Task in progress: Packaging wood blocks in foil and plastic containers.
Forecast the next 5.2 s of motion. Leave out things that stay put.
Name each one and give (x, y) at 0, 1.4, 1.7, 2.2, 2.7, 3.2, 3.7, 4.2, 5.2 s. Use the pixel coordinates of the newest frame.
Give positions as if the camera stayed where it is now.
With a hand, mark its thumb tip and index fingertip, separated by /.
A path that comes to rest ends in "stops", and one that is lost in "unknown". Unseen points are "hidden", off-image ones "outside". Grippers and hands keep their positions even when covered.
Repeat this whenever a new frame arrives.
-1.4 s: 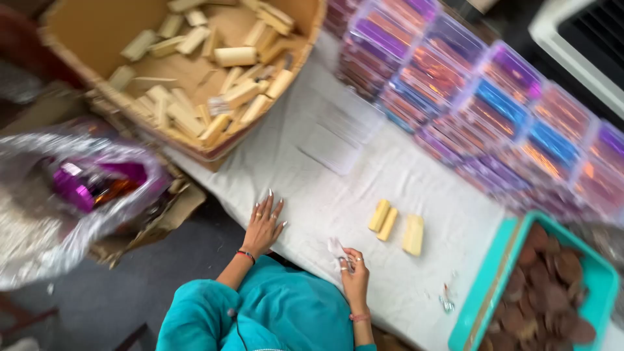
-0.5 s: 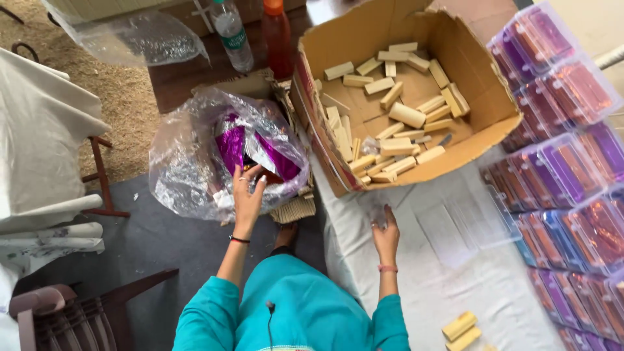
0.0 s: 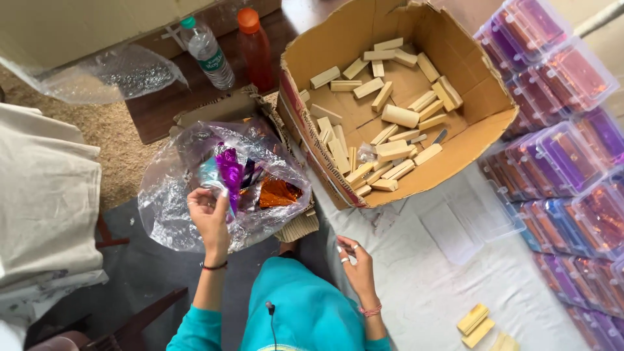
purple foil sheet: (224, 174) (434, 335) (436, 333) (440, 326) (438, 314) (423, 323) (423, 330) stops
wide pale wood block: (504, 343) (504, 343) (504, 343) outside (498, 349) (433, 292) (442, 306) (438, 313) (428, 319)
left hand: (224, 194)/(210, 189) (448, 296)/(457, 303) (464, 307)/(475, 304) (438, 339)/(454, 315) (431, 326)/(451, 313) (415, 340)/(429, 321) (446, 312)/(472, 302) (432, 309)/(454, 310) (424, 314)/(445, 311)
right hand: (341, 251)/(339, 236) outside outside outside outside (446, 318)/(457, 302) (451, 309)/(460, 298) (441, 323)/(451, 312) (440, 334)/(453, 325)

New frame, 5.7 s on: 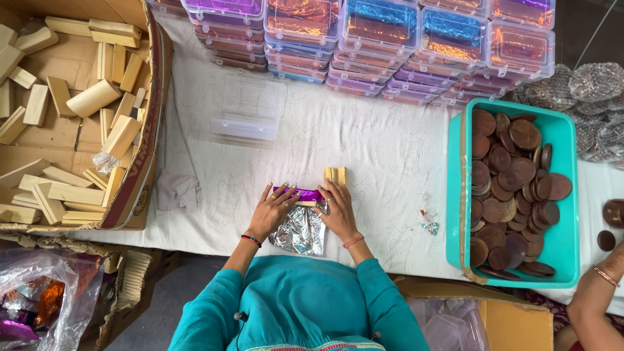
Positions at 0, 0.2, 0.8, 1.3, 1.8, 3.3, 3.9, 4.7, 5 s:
purple foil sheet: (298, 222) (299, 223) (302, 220) (301, 220) (298, 216) (300, 205) (302, 191) stops
left hand: (290, 208)/(299, 194) (298, 208)/(303, 185) (294, 207)/(301, 194) (294, 206)/(300, 194) (271, 223)/(275, 198) (279, 212)/(287, 205) (290, 189)/(286, 181) (289, 196)/(288, 191) (286, 193)/(280, 184)
right hand: (312, 210)/(319, 186) (315, 209)/(318, 192) (331, 203)/(327, 195) (305, 208)/(306, 193) (308, 202)/(304, 194) (308, 206)/(305, 199) (310, 214)/(310, 191) (312, 192)/(312, 185) (313, 188)/(318, 186)

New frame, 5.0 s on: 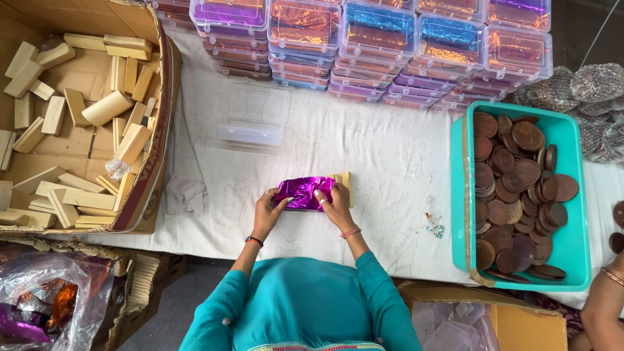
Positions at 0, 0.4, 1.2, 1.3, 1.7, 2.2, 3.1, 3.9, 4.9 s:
purple foil sheet: (304, 193) (303, 193) (304, 192) (303, 194) (308, 193) (304, 196) (306, 200) (307, 199) (295, 202)
right hand: (316, 193)/(322, 191) (309, 201)/(316, 193) (315, 196)/(318, 195) (315, 196)/(318, 194) (321, 192)/(322, 199) (318, 194)/(317, 196) (322, 192)/(321, 188) (327, 193)/(332, 183) (304, 212)/(300, 201)

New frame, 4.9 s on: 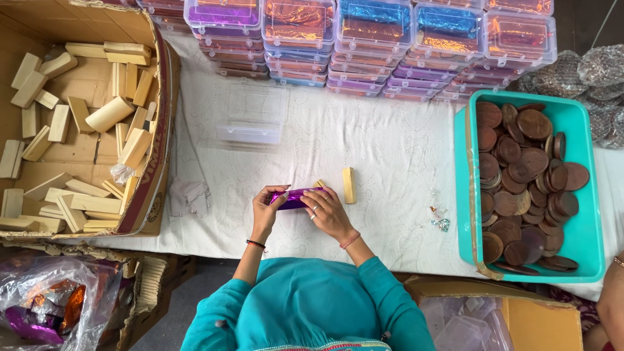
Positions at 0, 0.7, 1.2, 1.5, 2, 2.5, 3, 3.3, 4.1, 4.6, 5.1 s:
purple foil sheet: (296, 199) (291, 207) (287, 196) (295, 190) (272, 166) (261, 177) (268, 179) (270, 181) (253, 174) (265, 144) (262, 133)
clear hinged plastic container: (252, 118) (252, 118) (252, 118) (252, 118) (277, 157) (278, 150) (280, 150) (278, 151) (267, 145) (265, 115) (260, 108)
left hand: (285, 195)/(284, 191) (272, 193)/(278, 197) (239, 181)/(248, 189) (235, 148)/(210, 125) (253, 189)/(248, 184) (258, 184)/(245, 161) (270, 187)/(271, 171) (270, 187)/(271, 171) (248, 195)/(231, 171) (258, 229)/(244, 203) (252, 246)/(240, 225)
right hand: (306, 209)/(301, 198) (302, 218)/(301, 199) (300, 210)/(304, 193) (308, 205)/(315, 192) (295, 174)/(299, 160) (280, 185)/(282, 174) (283, 186)/(285, 176) (284, 188)/(287, 174) (269, 198)/(273, 174) (272, 160)/(277, 135) (272, 208)/(267, 191)

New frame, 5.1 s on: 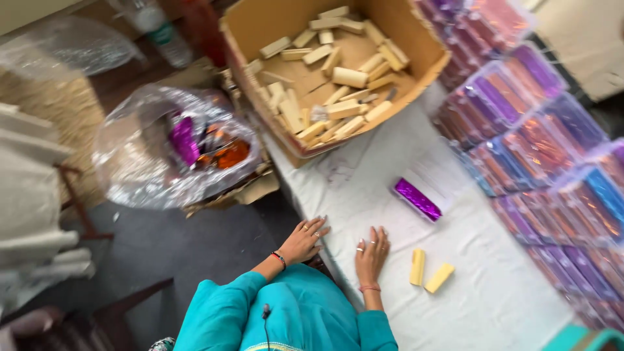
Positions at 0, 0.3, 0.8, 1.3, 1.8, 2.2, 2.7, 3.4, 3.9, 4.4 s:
purple foil sheet: (184, 140) (184, 140) (179, 131) (178, 129) (194, 133) (217, 160) (220, 163) (236, 177) stops
purple foil sheet: hidden hidden hidden hidden (165, 129) (165, 129) (165, 129) (153, 132) (205, 165) (211, 181)
left hand: (319, 248)/(328, 226) (262, 212)/(262, 202) (219, 150)/(200, 133) (192, 134)/(182, 129) (212, 141)/(209, 138) (236, 199)/(229, 194) (225, 189)/(217, 182) (170, 149)/(169, 153) (221, 185)/(221, 169) (208, 147)/(200, 143)
right hand: (361, 239)/(373, 226) (367, 233)/(377, 219) (374, 235)/(383, 224) (375, 234)/(384, 225) (374, 234)/(384, 224) (303, 201)/(302, 193) (251, 211)/(255, 191) (254, 203)/(253, 191) stops

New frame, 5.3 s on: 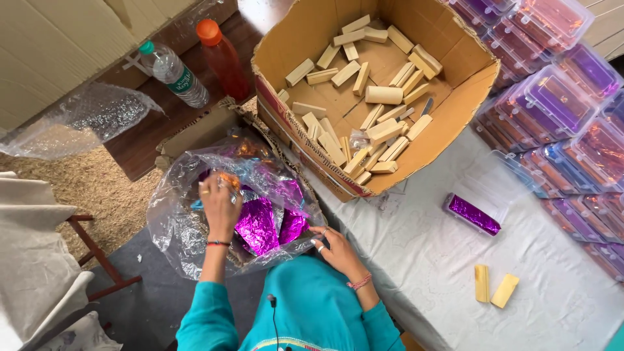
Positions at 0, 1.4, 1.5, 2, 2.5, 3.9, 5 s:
orange foil sheet: (227, 182) (307, 205) (320, 203) (350, 230) (394, 250) (371, 266) (224, 189)
light blue foil sheet: (200, 204) (267, 195) (257, 189) (262, 203) stops
left hand: (238, 192)/(230, 188) (260, 222)/(258, 200) (259, 224)/(254, 204) (346, 227)/(344, 220) (385, 241)/(388, 236) (380, 266)/(381, 248) (239, 209)/(239, 211)
right hand: (314, 242)/(311, 229) (328, 211)/(320, 210) (335, 214)/(326, 207) (377, 241)/(377, 226) (426, 271)/(426, 264) (388, 271)/(384, 258) (386, 275)/(383, 258)

